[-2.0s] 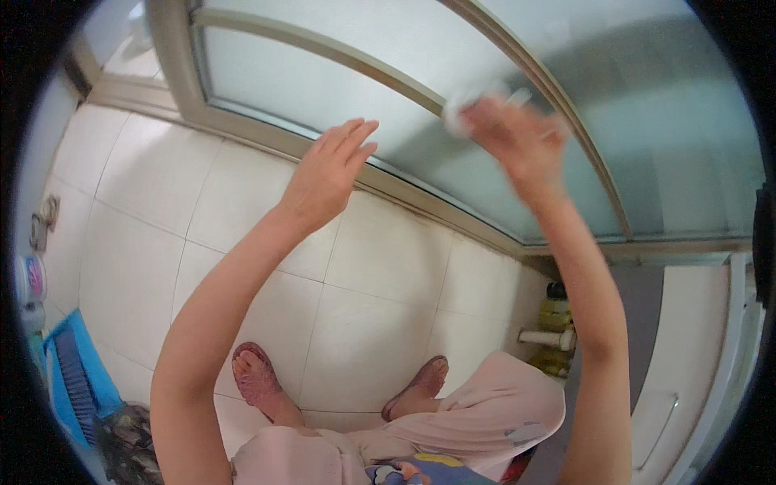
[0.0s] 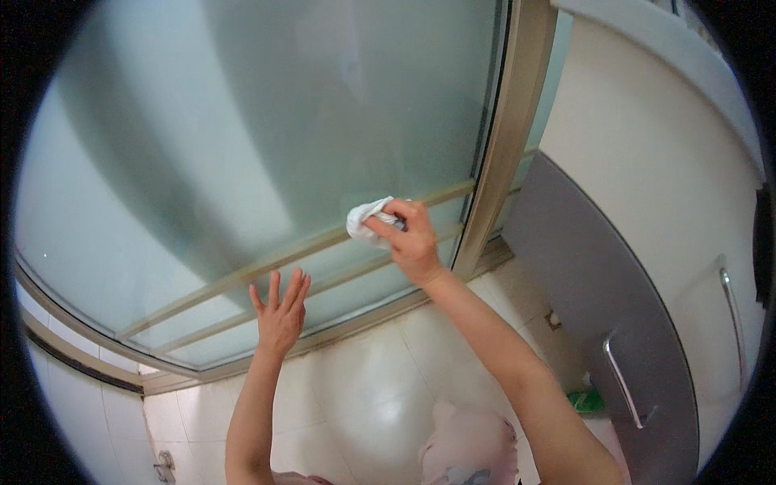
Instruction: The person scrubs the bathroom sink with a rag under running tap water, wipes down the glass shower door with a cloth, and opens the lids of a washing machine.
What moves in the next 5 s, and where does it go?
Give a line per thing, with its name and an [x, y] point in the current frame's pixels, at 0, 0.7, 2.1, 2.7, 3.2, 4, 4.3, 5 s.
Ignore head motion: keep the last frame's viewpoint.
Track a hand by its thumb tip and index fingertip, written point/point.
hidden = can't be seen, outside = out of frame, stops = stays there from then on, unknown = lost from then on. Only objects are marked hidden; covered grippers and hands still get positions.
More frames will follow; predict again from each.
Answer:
white cloth: [371, 221] outside hidden hidden hidden hidden hidden hidden
left hand: [297, 300]/[308, 275] [304, 294]/[331, 263] unknown
right hand: [393, 214]/[393, 204] [509, 20]/outside unknown

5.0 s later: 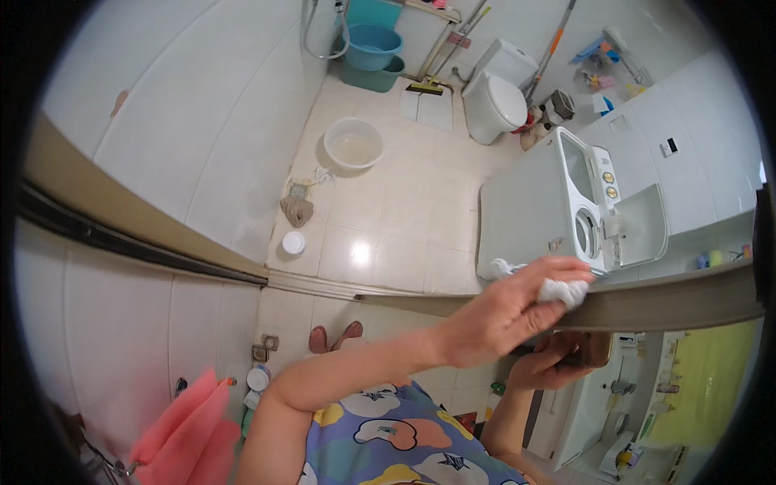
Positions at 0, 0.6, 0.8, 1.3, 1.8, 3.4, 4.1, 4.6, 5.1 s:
white cloth: [560, 291] [526, 295] [581, 315] [611, 308] [551, 307] [684, 303] [732, 300] [728, 293] [708, 292]
left hand: [555, 306]/[578, 277] [514, 302]/[549, 293] [554, 332]/[609, 319] [591, 335]/[638, 317] [554, 299]/[562, 309] [686, 309]/[689, 304] [728, 301]/[735, 300] [726, 298]/[733, 291] [708, 298]/[709, 295]
right hand: [567, 338]/[589, 336] [533, 373]/[552, 370] [541, 375]/[555, 376] [541, 353]/[576, 396] [511, 269]/[525, 260] [641, 314]/[644, 309] [673, 304]/[675, 304] [686, 318]/[689, 313] [675, 309]/[677, 305]

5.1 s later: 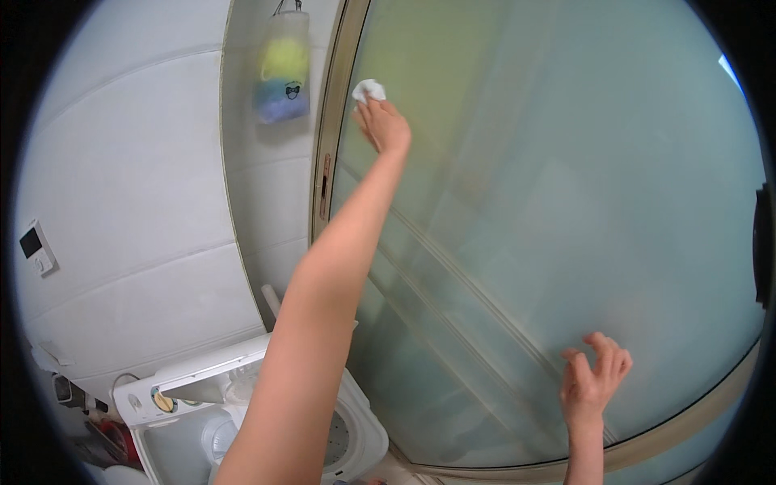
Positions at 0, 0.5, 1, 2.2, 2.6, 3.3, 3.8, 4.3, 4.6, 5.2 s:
white cloth: [369, 92] [382, 77] hidden [426, 179] [355, 159] [353, 193] [340, 230] [349, 245] [377, 188] [347, 127]
white washing machine outer lid: [218, 373] [218, 373] [218, 373] [343, 437] [344, 424] stops
left hand: [389, 98]/[372, 88] [387, 98]/[380, 75] [397, 117]/[391, 113] [435, 194]/[418, 168] [370, 159]/[358, 147] [360, 203]/[366, 199] [355, 239]/[346, 231] [361, 252]/[354, 244] [402, 220]/[398, 203] [376, 137]/[368, 126]
right hand: [581, 359]/[576, 356] [546, 355]/[542, 360] [381, 376]/[372, 343] [388, 457]/[370, 448] [428, 409]/[416, 393] [501, 362]/[489, 361] [499, 357]/[488, 359] [500, 357]/[488, 356] [497, 360]/[485, 358] [540, 392]/[532, 387]

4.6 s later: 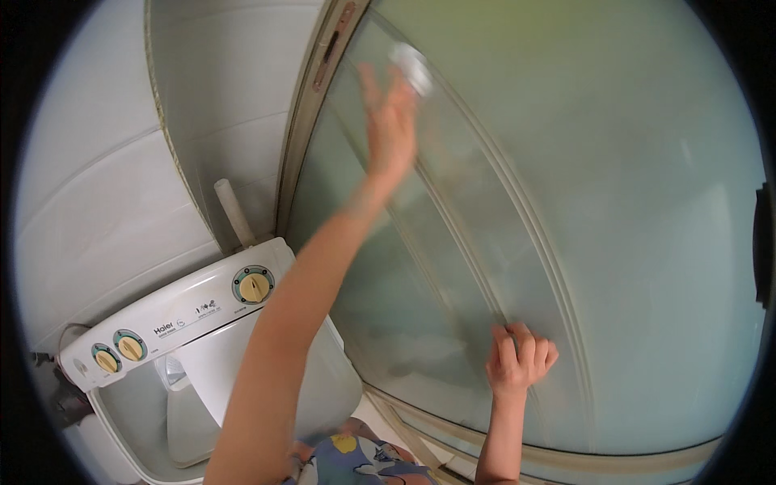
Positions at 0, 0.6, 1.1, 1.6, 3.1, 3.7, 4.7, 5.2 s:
white cloth: [411, 68] outside outside hidden [404, 432] [389, 426] [374, 418] [373, 413]
white washing machine outer lid: [242, 370] [242, 370] [242, 370] [242, 370] [242, 370] [286, 417] [201, 337] [201, 337]
translucent round inner spinner lid: hidden hidden hidden hidden hidden hidden [275, 368] [265, 328]
left hand: [437, 121]/[435, 95] [428, 1]/outside [614, 24]/outside unknown
right hand: [512, 333]/[501, 329] [548, 383]/[545, 380] [555, 354]/[552, 352] [590, 438]/[597, 434] [405, 429]/[408, 412] [389, 421]/[388, 406] [368, 413]/[368, 399] [367, 409]/[367, 395]

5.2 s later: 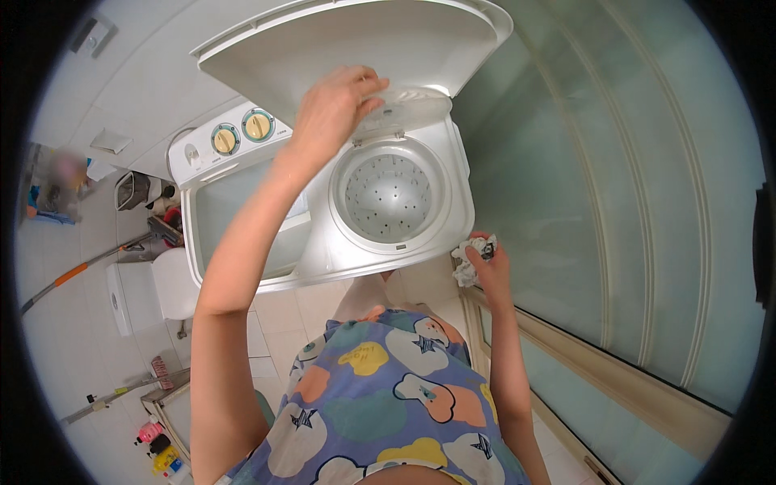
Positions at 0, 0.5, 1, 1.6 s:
white cloth: [473, 258] [470, 270] [518, 279] [552, 213]
translucent round inner spinner lid: [398, 113] [371, 104] stops
left hand: [377, 104]/[384, 85] [431, 269]/[445, 255] [499, 285]/[504, 274] [541, 184]/[544, 180]
right hand: [470, 249]/[473, 236] [473, 263]/[476, 251] [539, 274]/[535, 279] [583, 261]/[592, 245]

